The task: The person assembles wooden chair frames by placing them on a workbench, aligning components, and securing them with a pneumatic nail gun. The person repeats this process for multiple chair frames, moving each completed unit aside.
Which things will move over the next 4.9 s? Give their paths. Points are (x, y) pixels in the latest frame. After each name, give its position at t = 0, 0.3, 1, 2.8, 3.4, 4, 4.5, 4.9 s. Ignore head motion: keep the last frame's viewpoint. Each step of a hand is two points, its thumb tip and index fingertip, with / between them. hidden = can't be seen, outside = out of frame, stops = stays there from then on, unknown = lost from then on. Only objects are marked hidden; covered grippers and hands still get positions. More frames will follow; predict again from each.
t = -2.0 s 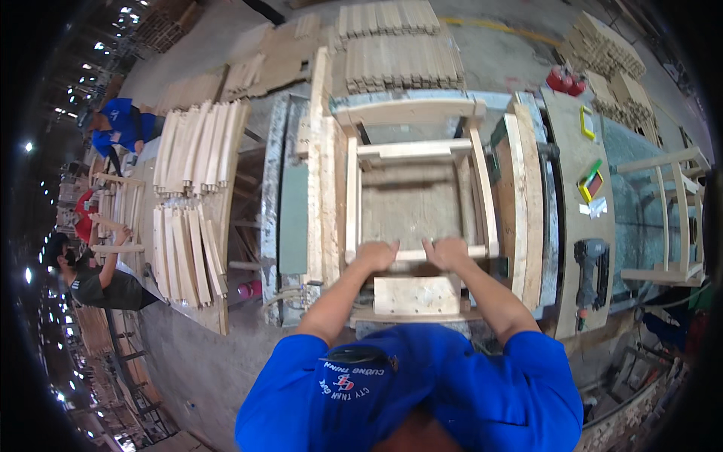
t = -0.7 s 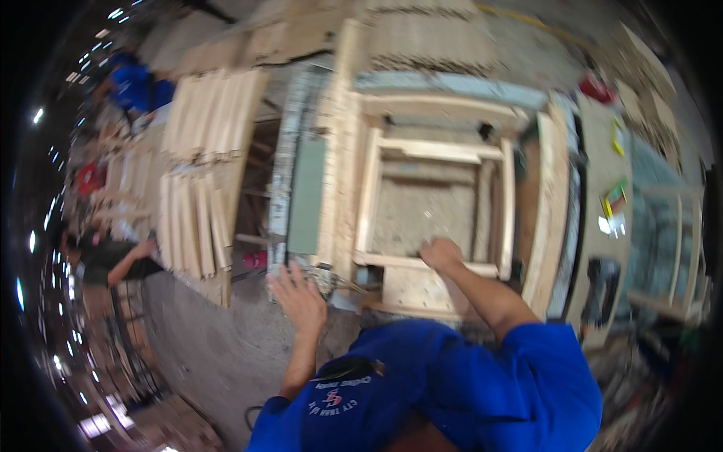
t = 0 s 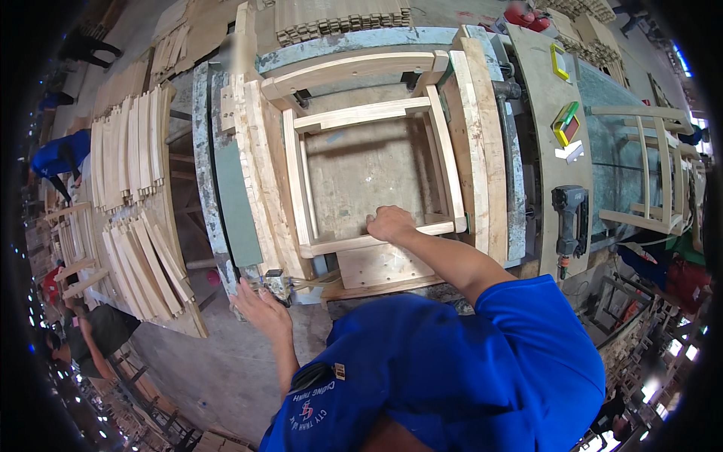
dark metal hammer: (512, 119) (512, 119) (512, 119) hidden (536, 46) (513, 132) (506, 136) (506, 136)
black valve lever: (277, 296) (276, 295) hidden hidden hidden (274, 311) stops
left hand: (262, 291)/(241, 280) (262, 294)/(242, 282) (365, 218)/(357, 213) (368, 207)/(365, 213) (367, 209)/(363, 210) (359, 209)/(351, 211) (360, 210)/(353, 213) (378, 208)/(376, 203)
right hand: (371, 218)/(383, 219) (371, 218)/(383, 219) (448, 158)/(449, 154) unknown

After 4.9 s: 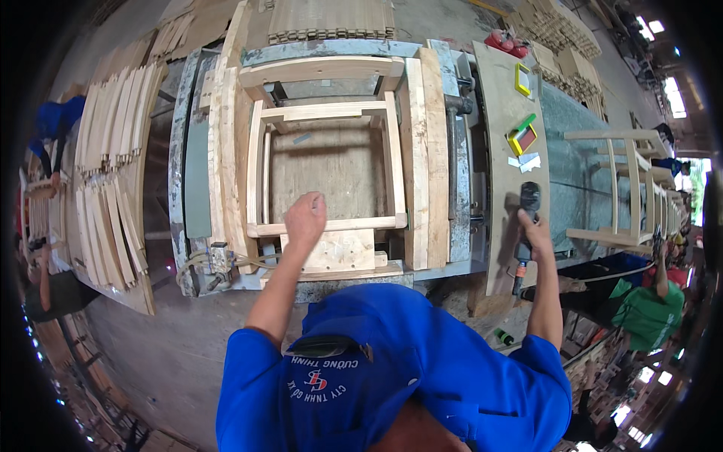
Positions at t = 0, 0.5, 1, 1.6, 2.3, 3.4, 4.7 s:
gray pneumatic nail gun: (528, 223) (422, 204) (393, 193) (396, 189) (399, 115) (397, 111) (271, 101)
left hand: (322, 199)/(321, 195) (433, 221)/(440, 225) (404, 199)/(421, 206) (413, 204)/(430, 212) (395, 126)/(390, 126) (374, 116)/(368, 103) (241, 117)/(256, 110)
right hand: (517, 210)/(525, 209) (404, 168)/(408, 199) (366, 176)/(382, 194) (370, 176)/(385, 192) (391, 107)/(392, 113) (383, 116)/(388, 108) (274, 112)/(278, 102)

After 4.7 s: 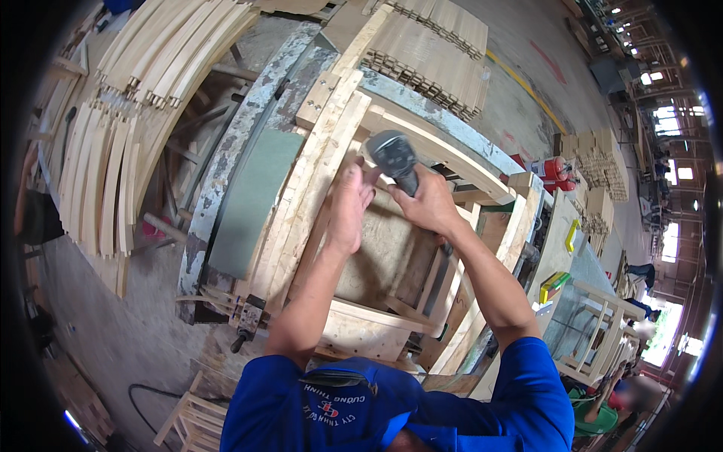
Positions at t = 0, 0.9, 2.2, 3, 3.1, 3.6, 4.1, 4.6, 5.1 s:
wooden chair frame: (395, 237) (395, 237) (395, 237) (395, 237) (395, 237) (394, 227) (390, 227) (490, 245) hidden
gray pneumatic nail gun: (403, 175) (403, 216) (361, 294) (522, 349) stops
black valve lever: (238, 342) (238, 342) (238, 342) (213, 324) (215, 321) hidden hidden hidden hidden
left hand: (358, 169)/(369, 162) (374, 229)/(381, 231) (327, 311)/(339, 312) (235, 293)/(217, 280) (243, 288)/(224, 273) (340, 254)/(351, 227) (329, 243)/(352, 216) (295, 288)/(268, 204) unknown
right hand: (395, 185)/(403, 175) (416, 187)/(392, 206) (380, 261)/(353, 280) (523, 352)/(531, 343) (525, 346)/(534, 342) (493, 327)/(505, 318) (430, 288)/(433, 283) (498, 348)/(508, 333) unknown

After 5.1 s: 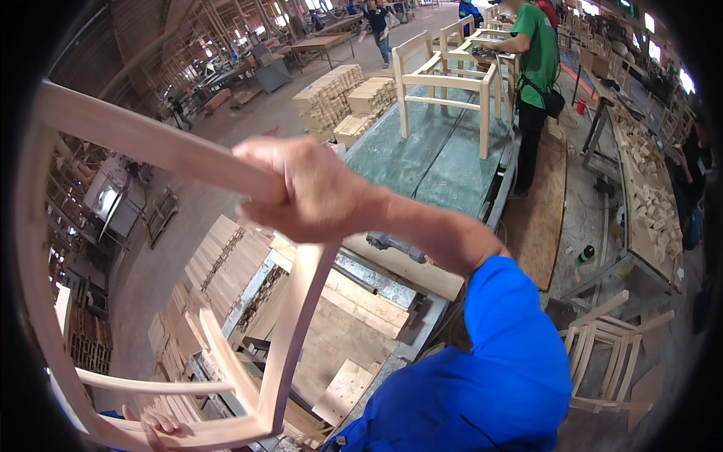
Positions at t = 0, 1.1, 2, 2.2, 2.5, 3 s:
wooden chair frame: (169, 282) (345, 168) (419, 118) (417, 122) (409, 123) (416, 120)
left hand: (149, 434)/(154, 421) (284, 251)/(284, 251) (384, 132)/(382, 136) (382, 135)/(380, 140) (373, 131)/(370, 136) (367, 121)/(371, 140)
right hand: (245, 212)/(235, 185) (522, 152)/(533, 142) (484, 116)/(487, 117) (475, 121)/(478, 123) (458, 117)/(462, 119) (443, 102)/(446, 108)

